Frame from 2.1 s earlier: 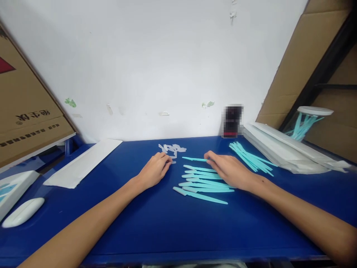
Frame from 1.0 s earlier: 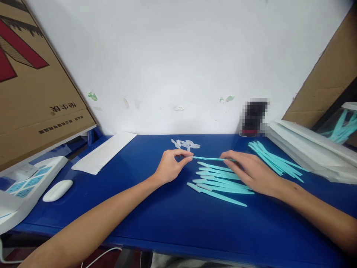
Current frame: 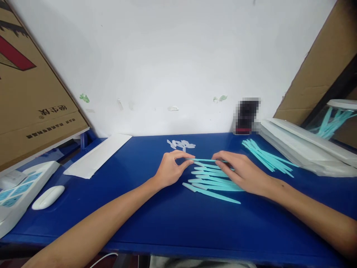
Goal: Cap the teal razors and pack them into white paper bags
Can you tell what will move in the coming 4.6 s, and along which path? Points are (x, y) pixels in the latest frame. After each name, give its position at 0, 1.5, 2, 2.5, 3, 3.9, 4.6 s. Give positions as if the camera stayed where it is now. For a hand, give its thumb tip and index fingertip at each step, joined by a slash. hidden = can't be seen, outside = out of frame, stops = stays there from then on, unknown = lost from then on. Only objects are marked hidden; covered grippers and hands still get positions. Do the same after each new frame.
teal razor: (206, 160) (207, 171) stops
teal razor: hidden hidden hidden hidden (250, 159) (238, 139) (223, 149)
left hand: (194, 161)/(195, 159) (177, 154)/(180, 149) (178, 156)/(179, 156) (176, 153)/(183, 149) (178, 155)/(181, 152) (179, 153)/(184, 155) (180, 161)/(180, 161)
right hand: (216, 164)/(211, 164) (250, 153)/(254, 154) (246, 154)/(248, 155) (251, 156)/(255, 158) (250, 159)/(252, 161) (239, 142)/(236, 142) (225, 151)/(223, 152)

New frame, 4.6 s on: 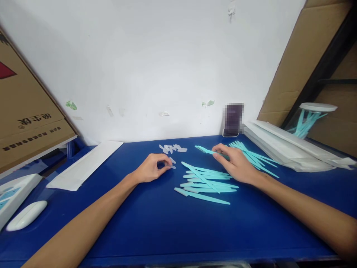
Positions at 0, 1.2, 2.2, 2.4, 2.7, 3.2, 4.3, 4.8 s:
teal razor: (212, 153) (209, 157) (209, 158) (209, 159) (206, 160) (201, 164) stops
translucent razor cap: (172, 167) (168, 165) (168, 170) (167, 171) (168, 168) (178, 164) (180, 166) (182, 168)
left hand: (172, 166)/(172, 167) (169, 165)/(168, 164) (167, 170)/(163, 172) (165, 170)/(161, 173) (168, 171)/(162, 174) (175, 166)/(170, 169) (178, 165)/(180, 167) (184, 170)/(178, 179)
right hand: (214, 154)/(213, 155) (212, 157)/(210, 158) (211, 159)/(209, 159) (211, 159)/(209, 160) (209, 162)/(204, 160) (208, 167)/(201, 165) (208, 169)/(199, 164) (209, 169)/(202, 168)

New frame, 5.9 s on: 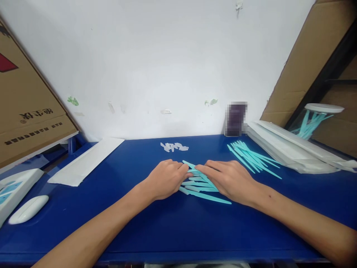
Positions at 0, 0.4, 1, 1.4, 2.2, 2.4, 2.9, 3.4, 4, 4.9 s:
teal razor: (202, 172) (205, 161) hidden hidden hidden hidden hidden hidden hidden hidden
bunch of capped teal razors: (205, 185) (205, 185) (205, 185) (205, 185) (204, 184) (203, 183) (199, 177) (220, 150) (220, 154) (202, 172)
white paper bag: (88, 161) (88, 161) (100, 153) (110, 134) (140, 172) (144, 172) (138, 170) (137, 174) (140, 175) (150, 184)
left hand: (192, 175)/(182, 177) (177, 156)/(177, 142) (105, 148)/(92, 140) (112, 128)/(114, 124) (134, 160)/(131, 160) (145, 160)/(142, 161) (176, 177)/(181, 162) (161, 150)/(168, 151) (159, 199)/(168, 163) (175, 193)/(182, 170)
right hand: (209, 172)/(197, 168) (208, 163)/(202, 161) (205, 164)/(206, 164) (205, 167)/(202, 160) (202, 195)/(203, 174) (207, 199)/(203, 174) (204, 182)/(203, 176) (204, 151)/(209, 153) (202, 155)/(209, 162) (204, 166)/(207, 168)

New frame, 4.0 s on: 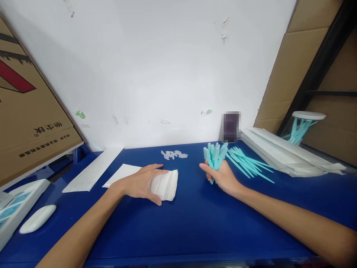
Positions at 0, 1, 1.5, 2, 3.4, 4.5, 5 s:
bunch of capped teal razors: (215, 161) (201, 178) (182, 155) hidden hidden hidden hidden
white paper bag: (144, 182) (153, 191) (158, 176) (178, 158) (282, 142) (275, 145) (275, 145)
white paper bag: (95, 170) (95, 170) (95, 170) (95, 170) (104, 171) (124, 177) (124, 177)
left hand: (162, 205)/(169, 170) (177, 198)/(182, 177) (185, 165)/(180, 151) (194, 150)/(187, 134) (123, 157)/(119, 157) unknown
right hand: (200, 163)/(207, 169) (203, 172)/(206, 174) (180, 146)/(185, 151) (178, 85)/(191, 101) (301, 139)/(305, 131) unknown

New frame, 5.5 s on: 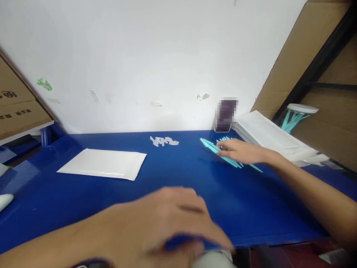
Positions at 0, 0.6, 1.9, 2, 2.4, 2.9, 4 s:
white paper bag: (104, 164) (101, 163) (95, 157) stops
pile of uncapped teal razors: (230, 153) (225, 154) (201, 161) (201, 161) (195, 160) (195, 156) (195, 156)
pile of translucent razor caps: (164, 141) (164, 141) (163, 143) (162, 145) (156, 154) hidden (147, 154)
translucent razor cap: hidden hidden hidden hidden (169, 159) (174, 166) (180, 182)
left hand: outside/(214, 243) (150, 150)/(148, 144) (176, 145)/(179, 140) (173, 148)/(176, 142) (162, 162)/(168, 157) (168, 166)/(170, 165) (176, 183)/(183, 186)
right hand: (217, 152)/(222, 156) (217, 148)/(232, 156) (204, 155)/(205, 159) (206, 155)/(207, 160) (203, 169)/(205, 170) (202, 168)/(206, 168) (205, 161)/(205, 164)

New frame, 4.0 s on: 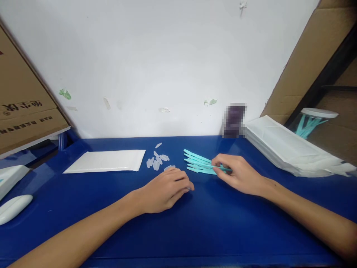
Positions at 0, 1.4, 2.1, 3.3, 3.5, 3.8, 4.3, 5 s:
teal razor: (212, 170) (203, 185) (204, 192) stops
translucent razor cap: (189, 188) (183, 184) (183, 194) stops
teal razor: hidden hidden (204, 177) (207, 170) (205, 170) (208, 167) (203, 170) (201, 182)
translucent razor cap: hidden hidden (170, 167) (182, 171) (181, 173) (183, 172) (181, 174) (183, 181)
left hand: (185, 189)/(192, 193) (192, 190)/(194, 183) (170, 168)/(170, 167) (180, 173)/(183, 173) (181, 174)/(185, 174) (181, 173)/(185, 174) (181, 174)/(185, 175) (177, 171)/(179, 171)
right hand: (214, 168)/(214, 170) (201, 185)/(204, 187) (215, 180)/(217, 182) (213, 173)/(209, 175) (212, 173)/(207, 175) (216, 169)/(213, 172) (213, 173)/(207, 173) (216, 171)/(214, 172)

